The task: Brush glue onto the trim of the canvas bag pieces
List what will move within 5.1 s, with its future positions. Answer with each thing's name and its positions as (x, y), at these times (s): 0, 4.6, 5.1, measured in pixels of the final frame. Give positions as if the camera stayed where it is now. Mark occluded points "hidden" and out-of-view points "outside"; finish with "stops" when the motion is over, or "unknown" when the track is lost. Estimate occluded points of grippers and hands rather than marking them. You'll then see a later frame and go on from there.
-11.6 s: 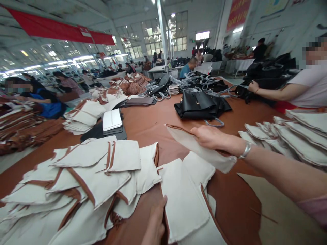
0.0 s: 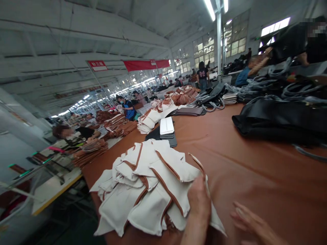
cream canvas piece with brown trim: hidden (167, 185) (156, 196)

